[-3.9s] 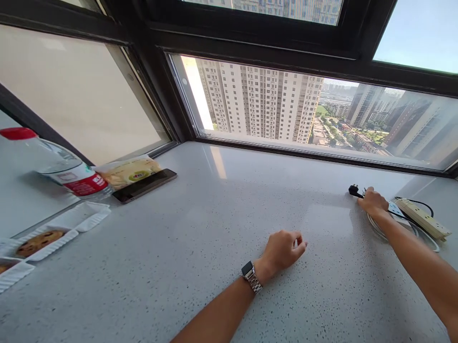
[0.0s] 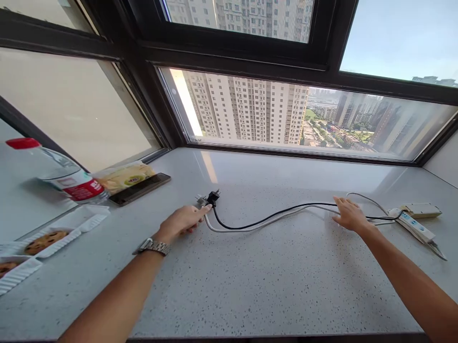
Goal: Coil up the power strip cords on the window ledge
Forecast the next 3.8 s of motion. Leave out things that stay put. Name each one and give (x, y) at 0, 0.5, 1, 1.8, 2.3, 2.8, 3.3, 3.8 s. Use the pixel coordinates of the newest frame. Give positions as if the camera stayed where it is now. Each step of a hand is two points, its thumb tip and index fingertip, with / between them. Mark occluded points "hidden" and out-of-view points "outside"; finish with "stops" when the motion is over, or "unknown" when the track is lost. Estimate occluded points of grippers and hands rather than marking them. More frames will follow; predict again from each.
white power strip with gray cord: (415, 227) (387, 227) (390, 227) (387, 236) (385, 227) (378, 228) (371, 233) (368, 232)
cream power strip with black cord: (421, 211) (397, 211) (401, 209) (378, 203) (397, 211) (386, 209) (375, 209) (371, 209)
left hand: (210, 203)/(196, 214) (296, 203)/(292, 188) (314, 191)/(290, 183) (313, 174)/(292, 183) (319, 185)/(300, 194) (297, 198)/(297, 199) (309, 204)/(310, 221) (309, 210)/(297, 218)
right hand: (334, 215)/(333, 203) (315, 208)/(321, 222) (298, 236)/(305, 226) (360, 224)/(378, 230) (330, 175)/(327, 187) (341, 196)/(338, 210) (319, 202)/(312, 220) (307, 221)/(298, 232)

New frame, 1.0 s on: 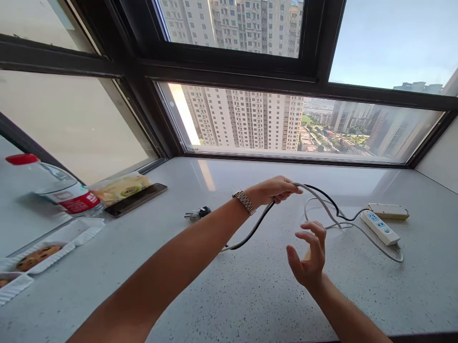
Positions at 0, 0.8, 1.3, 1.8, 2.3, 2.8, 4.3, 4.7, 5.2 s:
white power strip with gray cord: (379, 228) (367, 235) (375, 229) (363, 228) (355, 232) (350, 230) (366, 221) (363, 223) (361, 225)
cream power strip with black cord: (389, 211) (357, 204) (384, 212) (369, 210) (358, 210) (354, 209) (367, 201) (359, 201) (353, 200)
left hand: (307, 196)/(285, 189) (305, 179)/(285, 188) (311, 190)/(294, 199) (291, 203)/(293, 204) (303, 209)/(306, 225) (304, 215)/(292, 223) (244, 238)/(224, 244) (241, 228)/(242, 215) (261, 240)/(254, 211)
right hand: (294, 241)/(300, 231) (354, 226)/(372, 232) (323, 180)/(321, 191) (334, 199)/(332, 214) (313, 206)/(307, 224) (302, 226)/(294, 237) (328, 220)/(337, 226) (375, 206)/(385, 205) (366, 200)/(372, 200)

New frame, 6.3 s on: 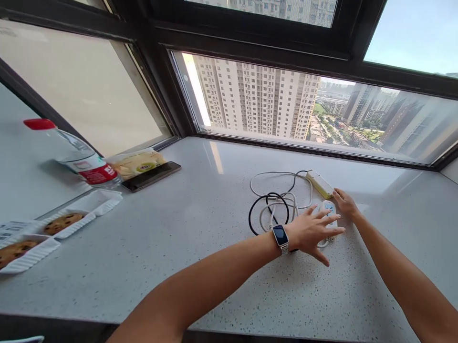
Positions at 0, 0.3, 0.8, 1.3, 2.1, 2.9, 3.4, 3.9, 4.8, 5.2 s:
white power strip with gray cord: (328, 213) (335, 212) (318, 191) (235, 146) (234, 148) (233, 150) stops
cream power strip with black cord: (320, 184) (315, 183) (297, 174) (215, 151) (214, 154) (215, 156) stops
left hand: (326, 264)/(342, 230) (329, 235)/(340, 210) (319, 210)/(320, 187) (297, 218)/(295, 213) (234, 190)/(232, 200) (260, 204)/(258, 197) (267, 205)/(264, 195) (270, 211)/(272, 208) (267, 199)/(256, 219) (251, 200)/(241, 221)
right hand: (332, 190)/(330, 190) (344, 197)/(338, 199) (353, 204)/(346, 205) (350, 197)/(351, 212) (323, 207)/(324, 215) (284, 217)/(296, 192) (285, 214)/(294, 200) (282, 207)/(295, 201) (276, 219)/(275, 213) (293, 203)/(292, 205)

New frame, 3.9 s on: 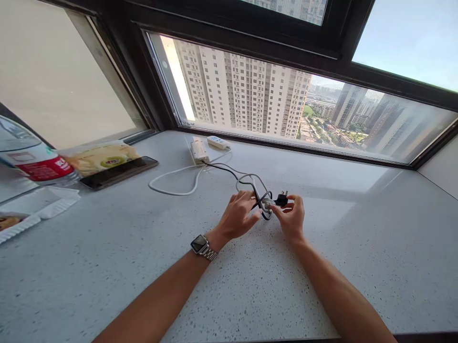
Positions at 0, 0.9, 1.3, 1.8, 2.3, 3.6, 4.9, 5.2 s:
white power strip with gray cord: (218, 144) (218, 144) (217, 144) (218, 144) (219, 143) (219, 143) (240, 156) (276, 169)
cream power strip with black cord: (199, 151) (199, 152) (198, 151) (199, 149) (201, 151) (202, 151) (250, 168) (263, 188)
left hand: (259, 209)/(261, 205) (256, 196)/(243, 218) (238, 197)/(227, 220) (182, 155)/(214, 173) (334, 174)/(307, 179) (264, 208)/(261, 218) (141, 185)/(142, 193) (170, 180)/(169, 185)
right hand: (272, 204)/(286, 199) (265, 217)/(264, 211) (283, 200)/(282, 202) (283, 207)/(282, 207) (252, 235)/(249, 219) (273, 216)/(280, 227) (389, 178)/(387, 180) (402, 179)/(401, 185)

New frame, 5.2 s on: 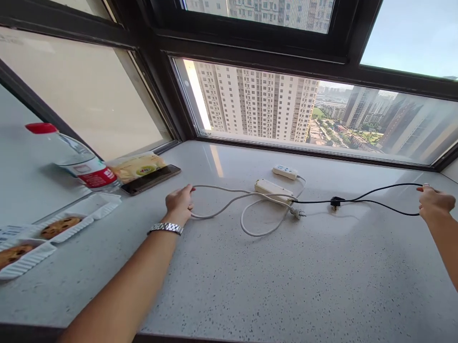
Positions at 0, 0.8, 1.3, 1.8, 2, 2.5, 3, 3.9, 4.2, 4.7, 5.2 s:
white power strip with gray cord: (286, 172) (288, 171) (294, 177) (305, 167) stops
cream power strip with black cord: (274, 191) (274, 188) (306, 202) (324, 201) (313, 197) (276, 206) (286, 209) (273, 201) (279, 210) (271, 205) (269, 212)
left hand: (191, 185)/(190, 190) (291, 222)/(297, 207) (292, 215)/(287, 195) (263, 173)/(258, 177) (264, 175)/(257, 175) (291, 230)/(293, 224) (291, 226)/(294, 222) (280, 208)/(287, 217) (234, 182)/(238, 197) (281, 207)/(275, 223) (301, 226)/(296, 236)
right hand: (422, 181)/(420, 188) (299, 200)/(299, 205) (337, 210)/(349, 224) (361, 206)/(369, 222) (345, 207)/(351, 223) (343, 205)/(341, 203) (359, 211)/(360, 215) (292, 224)/(289, 224) (327, 208)/(328, 212) (332, 219)/(332, 226) (302, 219)/(302, 232)

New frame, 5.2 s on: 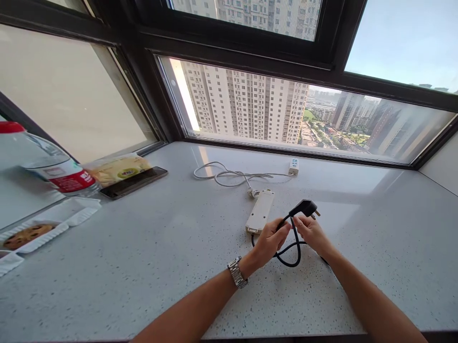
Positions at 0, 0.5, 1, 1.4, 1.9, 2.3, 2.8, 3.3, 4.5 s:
cream power strip with black cord: (260, 212) (260, 210) (267, 197) (265, 206) (259, 216) (292, 238) (283, 252) (277, 257) (277, 241)
left hand: (292, 223)/(288, 234) (291, 225)/(289, 231) (256, 154)/(265, 170) (239, 151)/(242, 167) (240, 149)/(235, 165) (285, 171)/(280, 176) (321, 215)/(310, 214) (315, 208)/(301, 211) (272, 164)/(270, 176)
right hand: (293, 218)/(294, 231) (287, 229)/(300, 240) (309, 211)/(313, 205) (297, 235)/(269, 238) (279, 246)/(278, 276) (328, 212)/(340, 231) (347, 199)/(336, 218) (345, 199)/(335, 221) (291, 226)/(286, 215)

